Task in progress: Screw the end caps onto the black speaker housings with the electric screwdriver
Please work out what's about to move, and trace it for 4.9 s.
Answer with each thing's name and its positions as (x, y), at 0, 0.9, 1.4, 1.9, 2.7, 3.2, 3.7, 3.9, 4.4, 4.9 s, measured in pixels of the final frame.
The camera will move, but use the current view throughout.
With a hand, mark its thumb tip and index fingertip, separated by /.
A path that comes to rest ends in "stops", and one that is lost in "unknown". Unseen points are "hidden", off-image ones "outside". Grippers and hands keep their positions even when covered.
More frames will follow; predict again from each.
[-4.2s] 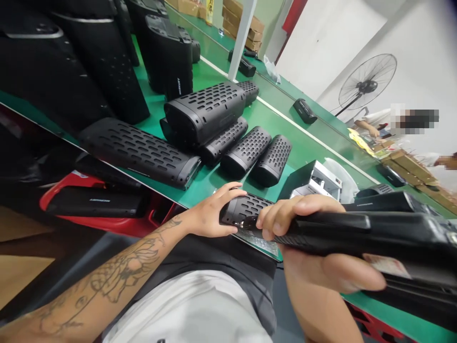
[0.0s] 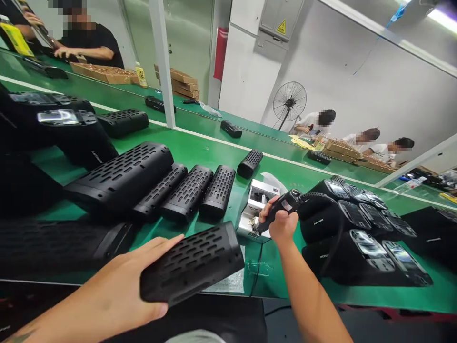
black electric screwdriver: (281, 209) (293, 274) (277, 275) (286, 262) (283, 249) (228, 267) (227, 272) (223, 276) (276, 213) (284, 233)
black perforated speaker housing: (193, 264) (210, 257) (209, 258) (209, 258) (208, 257) (200, 259) (199, 260) (201, 259) (205, 260) (198, 260)
left hand: (159, 291)/(188, 236) (185, 275)/(208, 237) (186, 279)/(210, 237) (186, 277)/(209, 238) (190, 279)/(208, 239) (191, 282)/(208, 240) (193, 284)/(209, 239) (192, 282)/(208, 240) (190, 280)/(208, 242) (183, 286)/(178, 233)
right hand: (284, 208)/(269, 203) (337, 318)/(268, 257) (282, 307)/(250, 272) (319, 291)/(265, 247) (331, 272)/(274, 227) (230, 308)/(214, 262) (213, 311)/(206, 275) (219, 312)/(203, 274) (283, 214)/(272, 205) (325, 257)/(272, 217)

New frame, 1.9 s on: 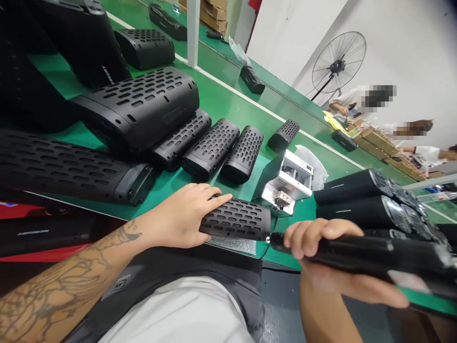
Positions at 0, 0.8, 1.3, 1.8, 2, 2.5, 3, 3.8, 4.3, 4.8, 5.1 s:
black electric screwdriver: (368, 257) (371, 243) (306, 250) (300, 255) (295, 259) (330, 192) (365, 220) hidden (185, 280) (321, 206) (350, 191)
black perforated speaker housing: (233, 219) (236, 218) (234, 218) (235, 218) (235, 218) (234, 220) (229, 217) (216, 216) (217, 217) (220, 232) (230, 253)
left hand: (204, 229)/(230, 199) (208, 232)/(229, 200) (209, 235)/(229, 201) (210, 237)/(229, 201) (209, 235)/(229, 201) (207, 232)/(229, 203) (199, 236)/(199, 187) (205, 241)/(204, 186) (206, 244)/(203, 185) (202, 260)/(183, 208) (188, 307)/(215, 286)
right hand: (441, 313)/(326, 230) outside/(355, 211) (323, 311)/(269, 234) (286, 301)/(252, 244) (296, 306)/(253, 244) (354, 196)/(318, 182) outside/(344, 197) unknown

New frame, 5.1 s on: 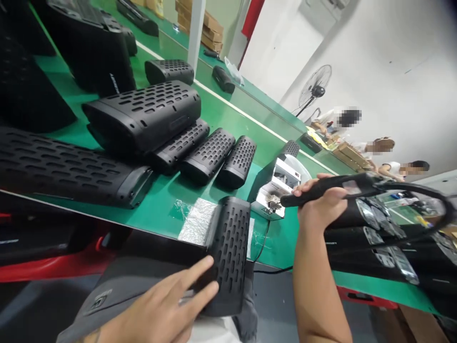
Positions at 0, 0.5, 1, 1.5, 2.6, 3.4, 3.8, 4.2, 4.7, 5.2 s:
black electric screwdriver: (330, 191) (318, 201) (350, 249) (323, 221) (331, 196) (320, 234) (289, 220) (278, 217) (271, 219) (303, 222)
black perforated speaker housing: (227, 255) (229, 247) (215, 213) (216, 213) (215, 215) (223, 217) stops
left hand: (182, 315)/(215, 286) (218, 272)/(253, 238) (228, 234)/(244, 203) (228, 235)/(245, 202) (232, 236)/(242, 201) (214, 235)/(230, 199) stops
right hand: (349, 189)/(318, 181) (345, 202)/(313, 190) (395, 293)/(321, 230) (334, 248)/(291, 220) (359, 199)/(319, 186) (353, 268)/(292, 217) (289, 240)/(252, 216) (269, 252)/(241, 220) (261, 246)/(238, 225) (328, 245)/(268, 212)

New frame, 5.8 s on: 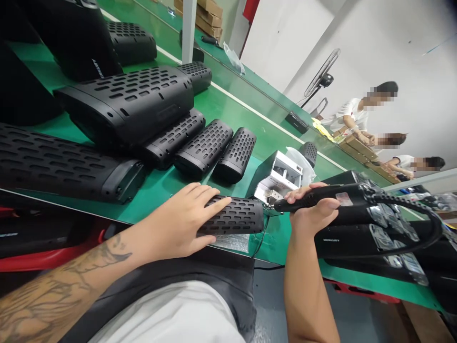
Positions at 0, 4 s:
black perforated speaker housing: (225, 216) (277, 140)
black perforated speaker housing: (191, 77) (258, 78)
left hand: (211, 232)/(229, 202) (256, 89)/(243, 87)

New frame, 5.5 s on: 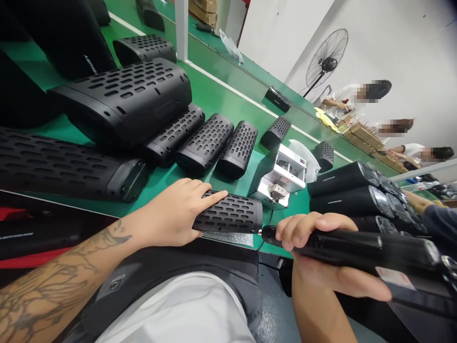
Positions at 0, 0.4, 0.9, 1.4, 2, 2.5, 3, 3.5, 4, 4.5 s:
black electric screwdriver: (361, 252) (335, 232) (333, 243) (320, 244) (328, 181) (343, 191) (334, 192) (303, 252) (275, 225) (269, 242)
left hand: (197, 228)/(224, 195) (198, 229)/(224, 195) (198, 229)/(225, 195) (196, 227)/(225, 195) (201, 230)/(226, 197) (204, 231)/(224, 196) (209, 231)/(225, 197) (211, 233)/(226, 196) stops
right hand: (437, 318)/(322, 229) (359, 264)/(302, 219) (352, 284)/(297, 233) (348, 291)/(288, 235) (348, 183)/(320, 174) (365, 199)/(326, 181) (358, 198)/(321, 182) (327, 265)/(285, 235) (281, 255)/(252, 219) (265, 275)/(246, 231)

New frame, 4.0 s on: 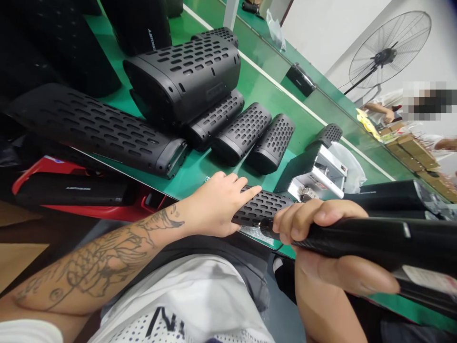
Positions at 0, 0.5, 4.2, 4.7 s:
black electric screwdriver: (371, 243) (350, 258) (258, 272) (337, 303)
black perforated speaker housing: (258, 207) (257, 209) (239, 205) (248, 211)
left hand: (238, 222)/(257, 189) (239, 224)/(258, 189) (221, 226)/(234, 183) (223, 236)/(225, 192)
right hand: (399, 286)/(321, 225) (356, 298)/(305, 236) unknown

